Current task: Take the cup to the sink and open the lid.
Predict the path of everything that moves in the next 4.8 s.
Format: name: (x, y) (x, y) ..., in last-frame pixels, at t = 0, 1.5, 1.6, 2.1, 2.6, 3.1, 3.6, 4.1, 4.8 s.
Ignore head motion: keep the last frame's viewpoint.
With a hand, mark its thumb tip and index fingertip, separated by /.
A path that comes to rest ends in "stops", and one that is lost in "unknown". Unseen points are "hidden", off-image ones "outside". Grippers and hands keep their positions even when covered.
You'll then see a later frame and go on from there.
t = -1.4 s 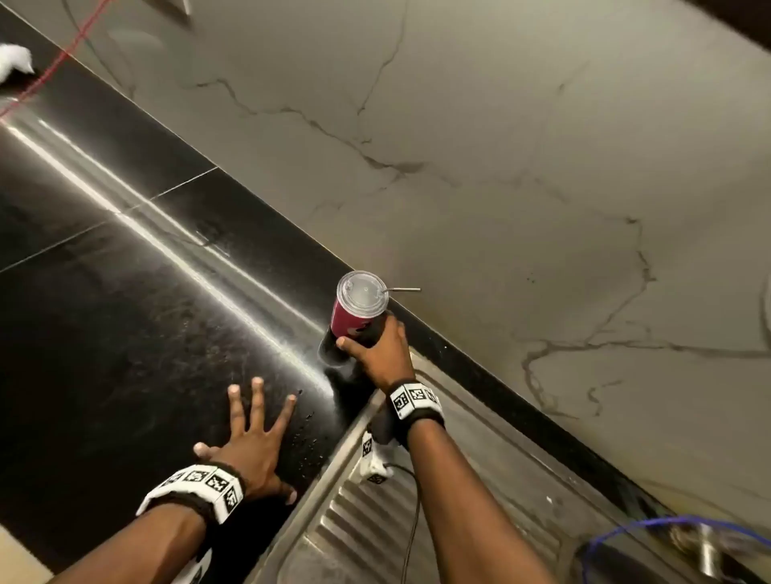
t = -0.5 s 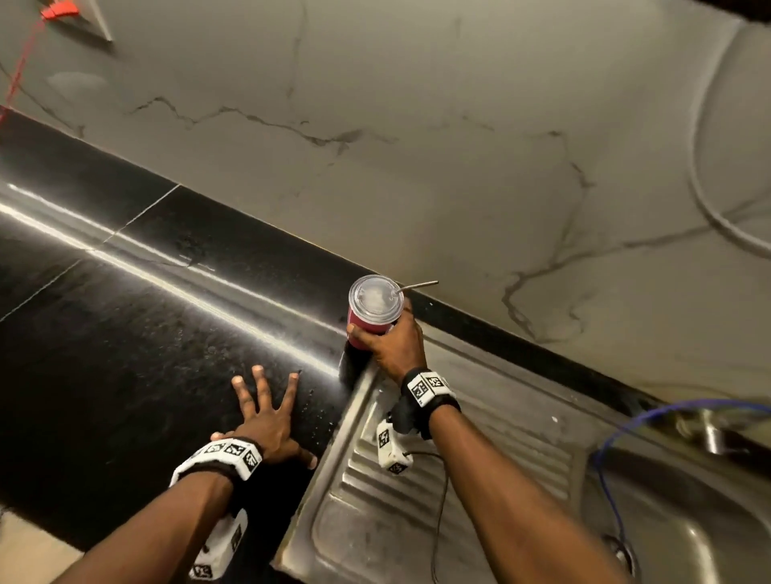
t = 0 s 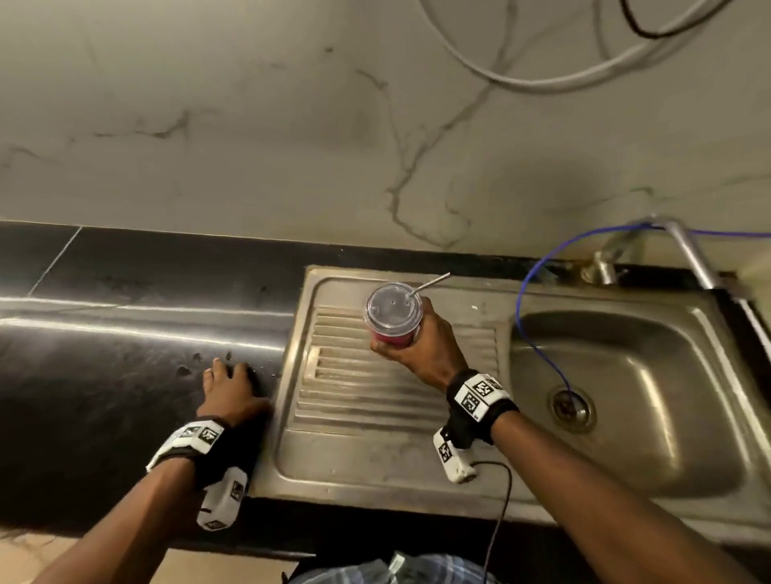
pink tumbler cup: (394, 328) (460, 375) stops
clear plastic lid: (394, 308) (461, 360) (463, 360) (470, 359) (463, 359) (462, 358) (462, 358) (463, 356) (473, 347)
bent metal straw: (429, 284) (501, 343) (501, 342) (508, 343) (487, 341) (488, 345) (489, 345) (490, 343) (492, 329)
left hand: (274, 406)/(246, 369) (458, 405)/(445, 352) (457, 406)/(445, 352) (486, 399)/(464, 338) (474, 386)/(454, 348) (469, 381)/(448, 352) (472, 380)/(448, 351) (479, 383)/(449, 350) (488, 400)/(452, 336)
right hand: (370, 346)/(401, 300) (446, 391)/(469, 348) (447, 394)/(472, 346) (451, 386)/(487, 340) (443, 387)/(473, 332) (444, 382)/(466, 335) (445, 381)/(466, 334) (447, 381)/(466, 333) (456, 375)/(476, 321)

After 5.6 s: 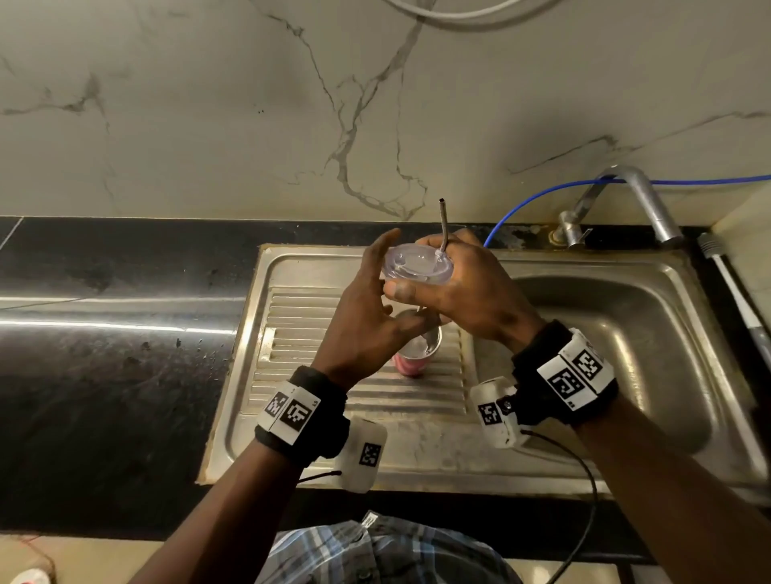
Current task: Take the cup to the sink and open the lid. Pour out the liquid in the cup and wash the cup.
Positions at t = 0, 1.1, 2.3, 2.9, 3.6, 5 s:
pink tumbler cup: (414, 354) (414, 354) (414, 354) (414, 354) (414, 354) (531, 375)
clear plastic lid: (418, 263) (345, 363) (224, 407) (239, 400) (318, 370) (325, 372)
bent metal straw: (443, 238) (377, 262) (277, 339) (273, 346) stops
left hand: (438, 314)/(395, 236) (369, 396)/(334, 343) (248, 428)/(218, 393) (234, 378)/(253, 396) (272, 366)/(283, 379) (464, 472)/(451, 393)
right hand: (391, 288)/(413, 250) (373, 225)/(375, 255) (276, 339)/(284, 338) (275, 372)/(264, 368) (326, 374)/(333, 379) (504, 404)/(538, 362)

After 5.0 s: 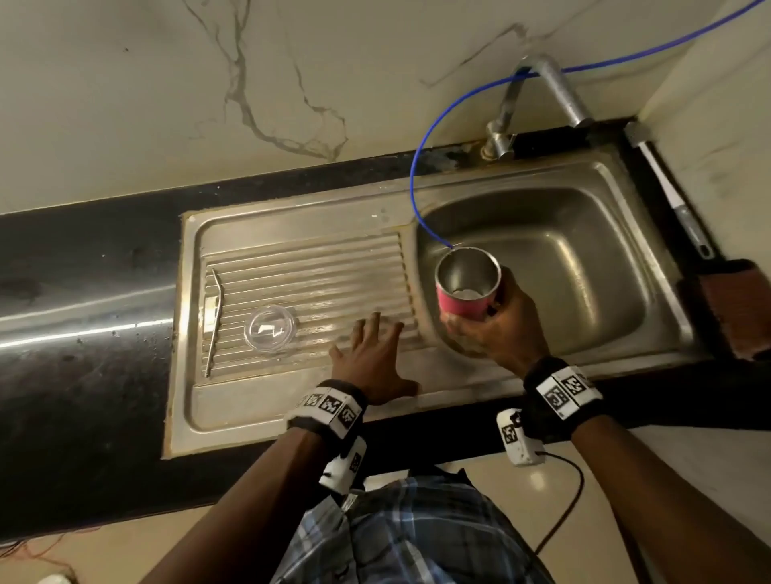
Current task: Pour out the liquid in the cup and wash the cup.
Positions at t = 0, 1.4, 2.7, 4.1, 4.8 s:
pink tumbler cup: (467, 287) (536, 293) (536, 305) (508, 277) (505, 283)
right hand: (446, 320)/(473, 273) (528, 329)/(549, 275) (523, 334)/(550, 283) (516, 302)/(516, 253) (511, 309)/(514, 259)

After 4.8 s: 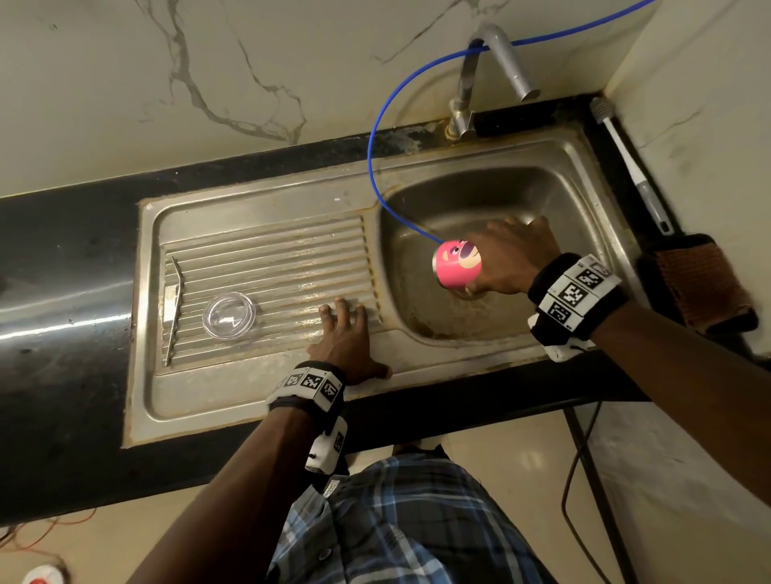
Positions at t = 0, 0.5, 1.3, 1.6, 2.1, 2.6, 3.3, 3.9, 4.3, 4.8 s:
pink tumbler cup: (460, 264) (464, 269) (442, 307) (400, 292) (397, 260) (423, 273) (456, 266) (395, 289) (303, 271) (261, 239)
white bottle brush: (632, 166) (632, 166) (632, 166) (632, 166) (632, 166) (634, 155) (649, 148) (478, 259) (335, 238) (267, 218)
left hand: (390, 377)/(358, 307) (390, 378)/(358, 308) (384, 330)/(360, 308) (379, 267)/(393, 280) (409, 226)/(409, 227) (432, 246)/(427, 243) (469, 236)/(458, 233) (397, 251)/(384, 252) (286, 236)/(307, 241) (207, 177)/(271, 202)
right hand: (464, 289)/(469, 239) (463, 301)/(477, 255) (419, 331)/(459, 288) (376, 297)/(425, 272) (498, 226)/(493, 245) (633, 187)/(653, 185) (667, 167)/(661, 182) (508, 300)/(511, 310) (360, 292)/(350, 238) (293, 273)/(267, 204)

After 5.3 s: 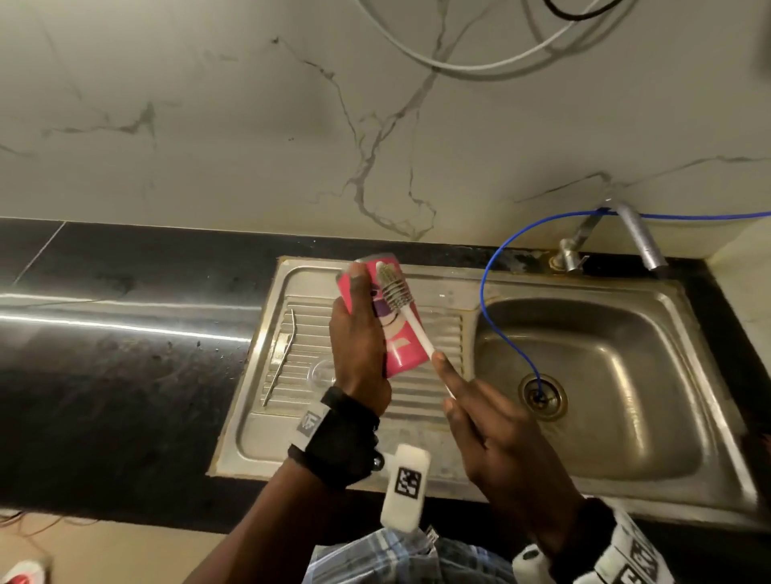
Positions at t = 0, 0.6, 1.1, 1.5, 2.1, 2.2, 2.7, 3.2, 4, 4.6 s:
pink tumbler cup: (387, 315) (383, 326) (383, 335) (364, 327) (369, 349) (373, 350) (342, 335) (347, 335) (356, 343) (362, 345)
white bottle brush: (423, 337) (419, 351) (416, 355) (405, 395) (392, 371) (385, 360) (384, 388) (397, 385) (392, 376) (371, 336)
left hand: (361, 272)/(388, 285) (349, 283)/(382, 291) (358, 303)/(387, 307) (317, 267)/(363, 290) (324, 289)/(373, 310) (327, 292)/(375, 304) (286, 281)/(343, 300) (299, 276)/(351, 300) (321, 290)/(358, 302) (325, 278)/(361, 302)
right hand: (449, 402)/(441, 347) (449, 419)/(439, 362) (453, 416)/(440, 358) (447, 464)/(432, 404) (428, 430)/(415, 373) (424, 422)/(410, 363) (425, 451)/(409, 393) (435, 452)/(420, 392) (431, 429)/(417, 373) (403, 396)/(394, 336)

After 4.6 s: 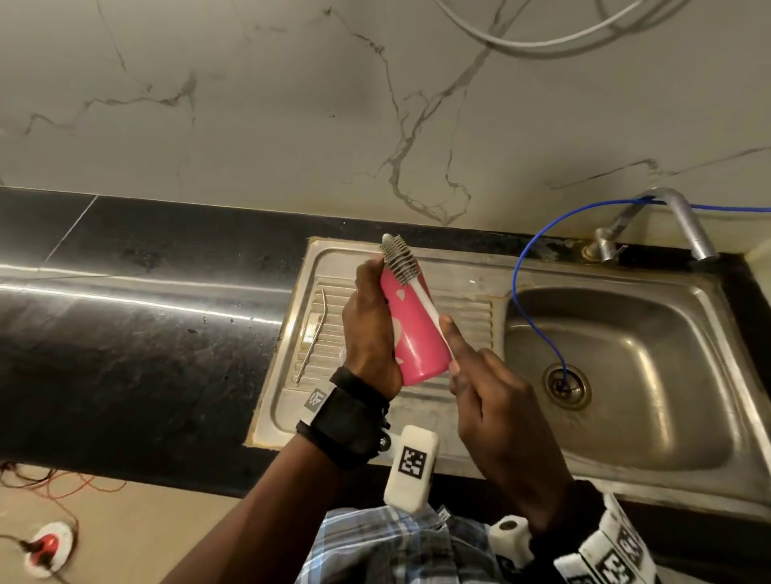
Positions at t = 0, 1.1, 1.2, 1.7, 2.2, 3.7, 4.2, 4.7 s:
pink tumbler cup: (412, 323) (400, 272) (403, 278) (381, 279) (359, 251) (386, 267) (373, 257) (368, 259)
white bottle brush: (431, 312) (442, 297) (442, 294) (434, 296) (442, 319) (447, 291) (448, 302) (442, 329)
left hand: (381, 255)/(409, 281) (360, 211)/(391, 242) (366, 215)/(395, 245) (349, 220)/(371, 250) (328, 193)/(345, 226) (354, 204)/(372, 236) (340, 192)/(367, 225) (331, 193)/(356, 228)
right hand: (457, 374)/(452, 314) (479, 351)/(464, 301) (480, 353)/(468, 299) (476, 346)/(459, 300) (482, 373)/(466, 321) (481, 344)/(467, 297) (485, 358)/(470, 310) (484, 385)/(467, 332)

